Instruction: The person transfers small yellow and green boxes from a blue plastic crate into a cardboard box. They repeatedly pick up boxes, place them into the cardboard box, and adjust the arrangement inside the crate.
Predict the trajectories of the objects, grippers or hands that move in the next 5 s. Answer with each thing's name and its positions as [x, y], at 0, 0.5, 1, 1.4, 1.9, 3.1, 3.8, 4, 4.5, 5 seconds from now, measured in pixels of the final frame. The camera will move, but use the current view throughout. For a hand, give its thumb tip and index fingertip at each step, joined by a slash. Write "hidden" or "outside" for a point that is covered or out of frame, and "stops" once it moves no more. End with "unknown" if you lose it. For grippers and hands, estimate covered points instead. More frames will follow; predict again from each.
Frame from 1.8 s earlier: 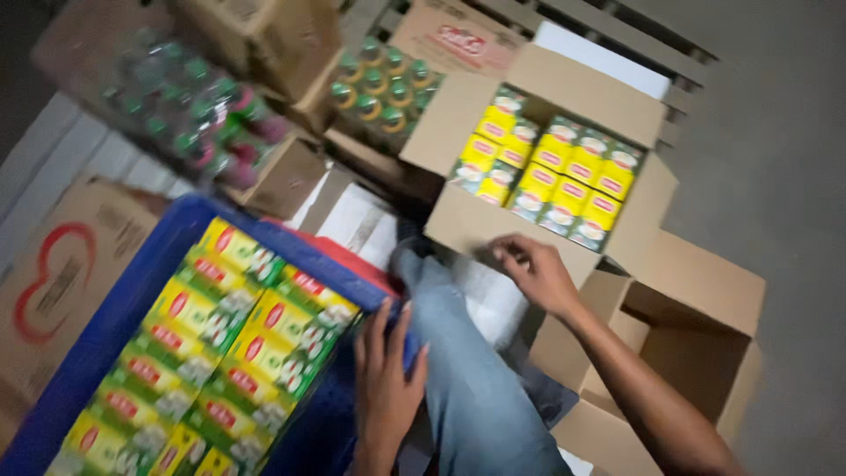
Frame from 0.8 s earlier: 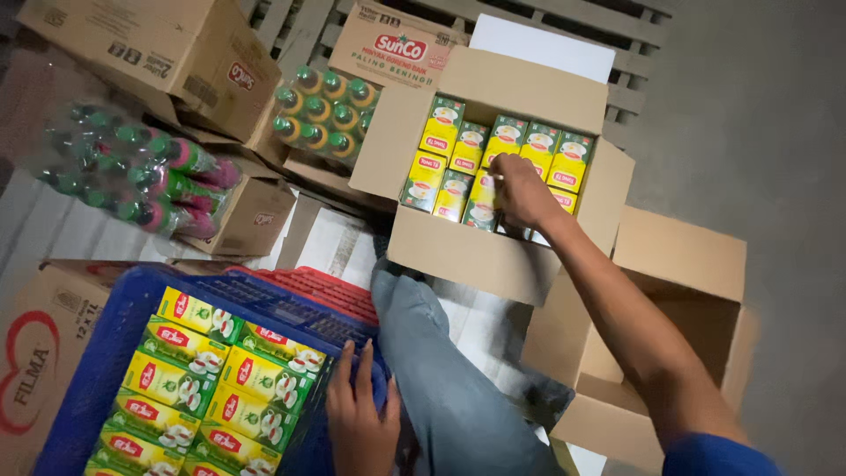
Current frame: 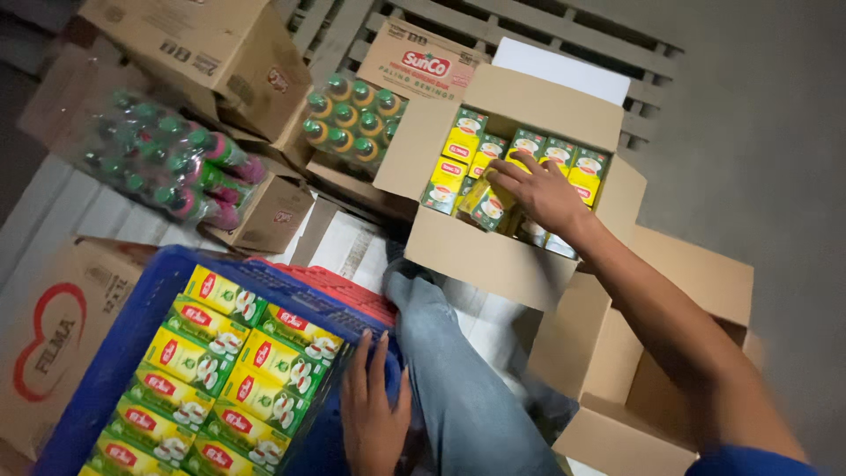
small yellow and green tea box: [486, 204] [400, 228] [249, 417] outside outside outside outside outside outside outside
left hand: [405, 371]/[385, 338] [367, 452]/[341, 419] outside outside outside outside outside outside outside outside
right hand: [526, 188]/[489, 173] [420, 260]/[409, 212] [265, 430]/[243, 387] outside outside outside outside outside outside outside

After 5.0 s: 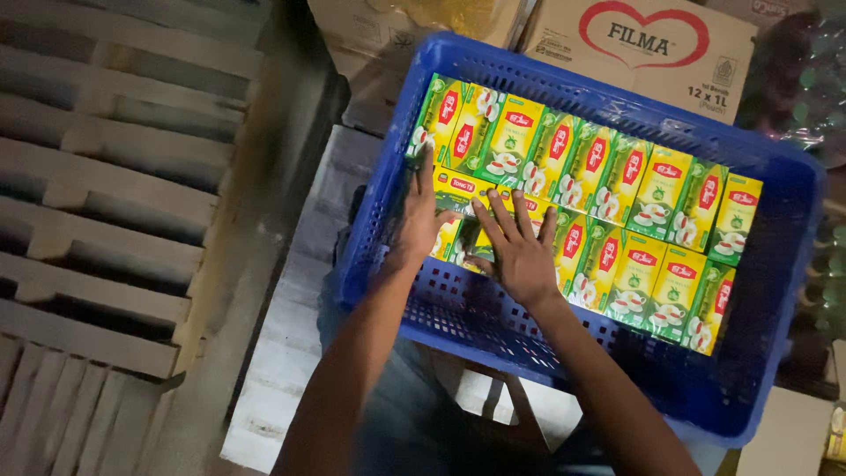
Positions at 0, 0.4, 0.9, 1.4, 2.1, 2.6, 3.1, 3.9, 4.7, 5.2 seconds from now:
left hand: [461, 210]/[423, 140] [458, 212]/[423, 147] [460, 210]/[406, 138] [472, 218]/[439, 154] [470, 220]/[452, 158] [453, 217]/[408, 144] [435, 191]/[435, 148] [445, 188]/[408, 150] [445, 188]/[419, 159] [451, 189]/[424, 165]
right hand: [468, 258]/[476, 201] [467, 261]/[501, 194] [466, 261]/[500, 193] [473, 261]/[498, 197] [494, 273]/[489, 209] [459, 230]/[467, 185] [448, 214]/[446, 176] [444, 222]/[461, 172] [493, 219]/[521, 178] [490, 238]/[528, 189]

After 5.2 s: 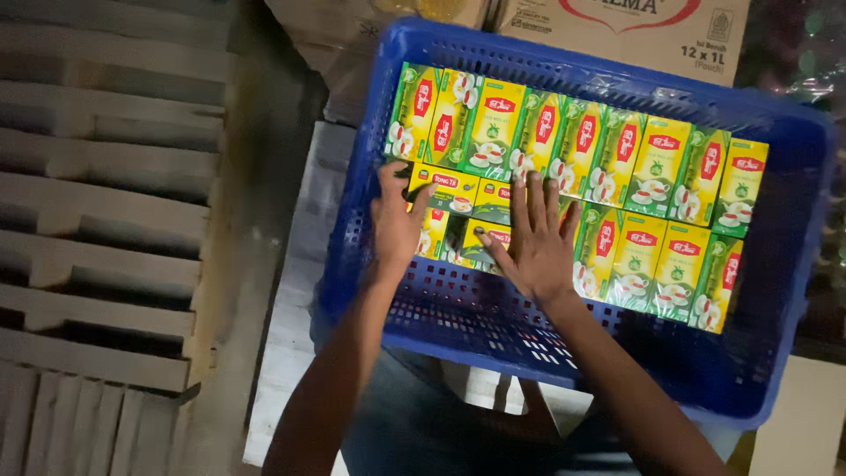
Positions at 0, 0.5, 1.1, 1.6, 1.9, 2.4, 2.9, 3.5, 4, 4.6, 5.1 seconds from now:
small yellow and green tea box: hidden hidden hidden outside outside outside outside outside outside outside [659, 295]
left hand: [435, 187]/[404, 164] [415, 172]/[402, 166] [516, 294]/[516, 264] [688, 391]/[744, 393] [843, 463]/outside [783, 442]/[830, 443] [782, 430]/[817, 418] [758, 428]/[782, 426] [778, 442]/[797, 443] [739, 444]/[769, 443] [533, 345]/[556, 313]
right hand: [480, 235]/[516, 179] [492, 237]/[531, 179] [575, 333]/[581, 270] [743, 454]/[717, 426] outside outside outside outside outside outside [710, 335]/[737, 311]

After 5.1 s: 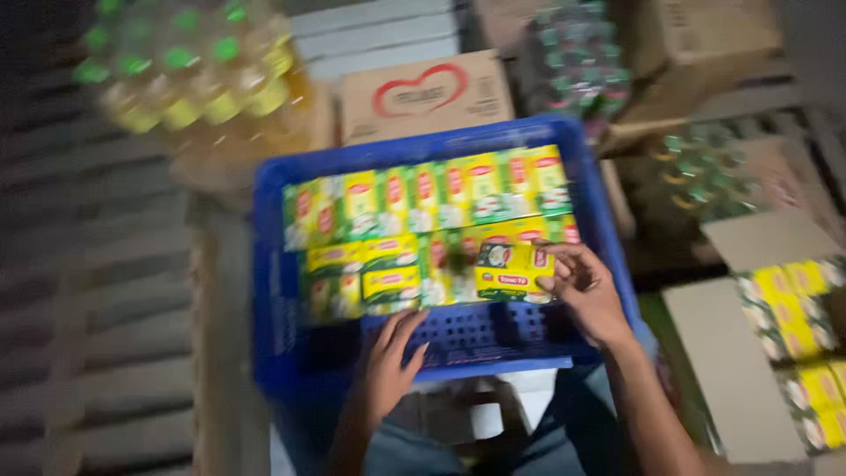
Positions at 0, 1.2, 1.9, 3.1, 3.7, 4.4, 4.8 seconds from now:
small yellow and green tea box: [513, 270] [330, 299] [346, 289] [350, 289] [351, 290] [342, 289] [340, 292]
left hand: [426, 345]/[428, 311] [327, 326]/[310, 287] [341, 308]/[323, 270] [359, 310]/[322, 266] [361, 314]/[326, 269] [360, 304]/[319, 263] [363, 307]/[334, 250]
right hand: [542, 282]/[548, 256] [390, 309]/[382, 268] [405, 312]/[375, 247] [400, 306]/[380, 243] [362, 313]/[354, 259] [359, 313]/[352, 256] [370, 314]/[367, 254]

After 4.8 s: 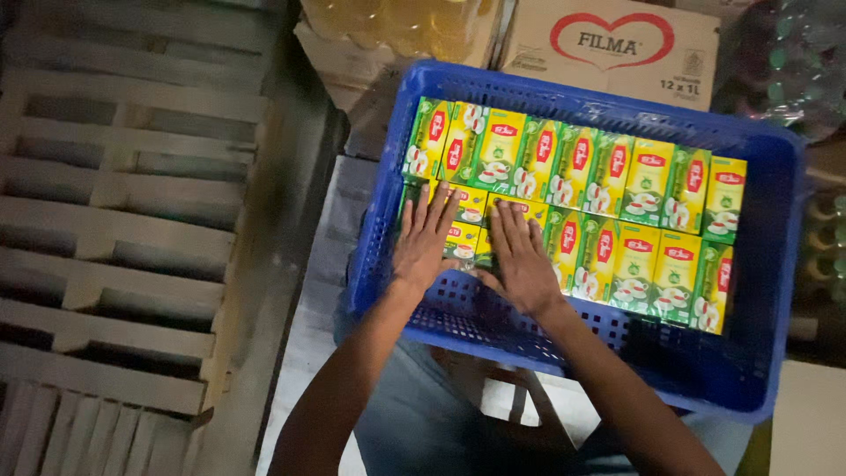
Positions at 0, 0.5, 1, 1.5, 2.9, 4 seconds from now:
left hand: [454, 260]/[458, 192] [459, 261]/[474, 195] [590, 325]/[644, 260] [774, 460]/outside [752, 439]/[825, 418] [769, 447]/[834, 429]
right hand: [470, 273]/[492, 211] [514, 287]/[544, 228] [628, 355]/[618, 339] outside outside outside

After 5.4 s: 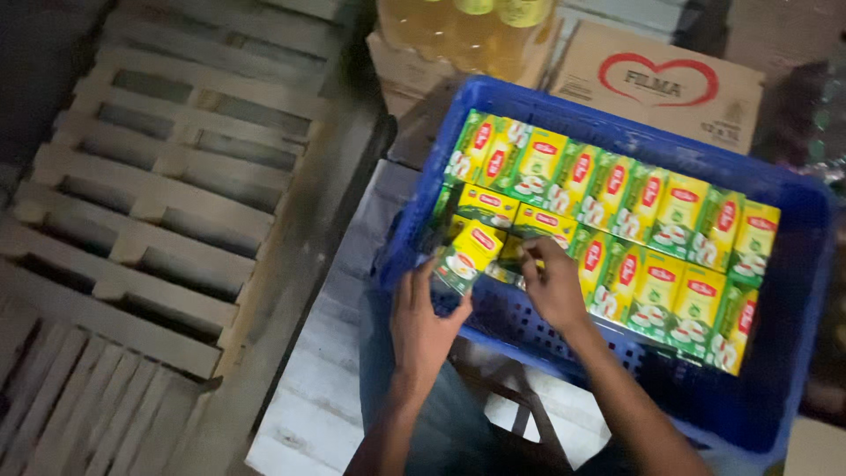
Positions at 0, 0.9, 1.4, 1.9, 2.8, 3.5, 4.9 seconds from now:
small yellow and green tea box: [469, 255] [426, 225] [436, 208] [438, 208] [443, 191] stops
left hand: [465, 295]/[436, 259] [437, 258]/[402, 243] [441, 258]/[425, 222] [444, 245]/[436, 221] [441, 222]/[444, 201] [461, 254]/[482, 197] [437, 209]/[460, 183]
right hand: [526, 250]/[523, 246] [456, 257]/[459, 223] [455, 256]/[470, 201] [459, 259]/[476, 194] [464, 261]/[474, 194] [502, 275]/[532, 210] [473, 259]/[497, 201]

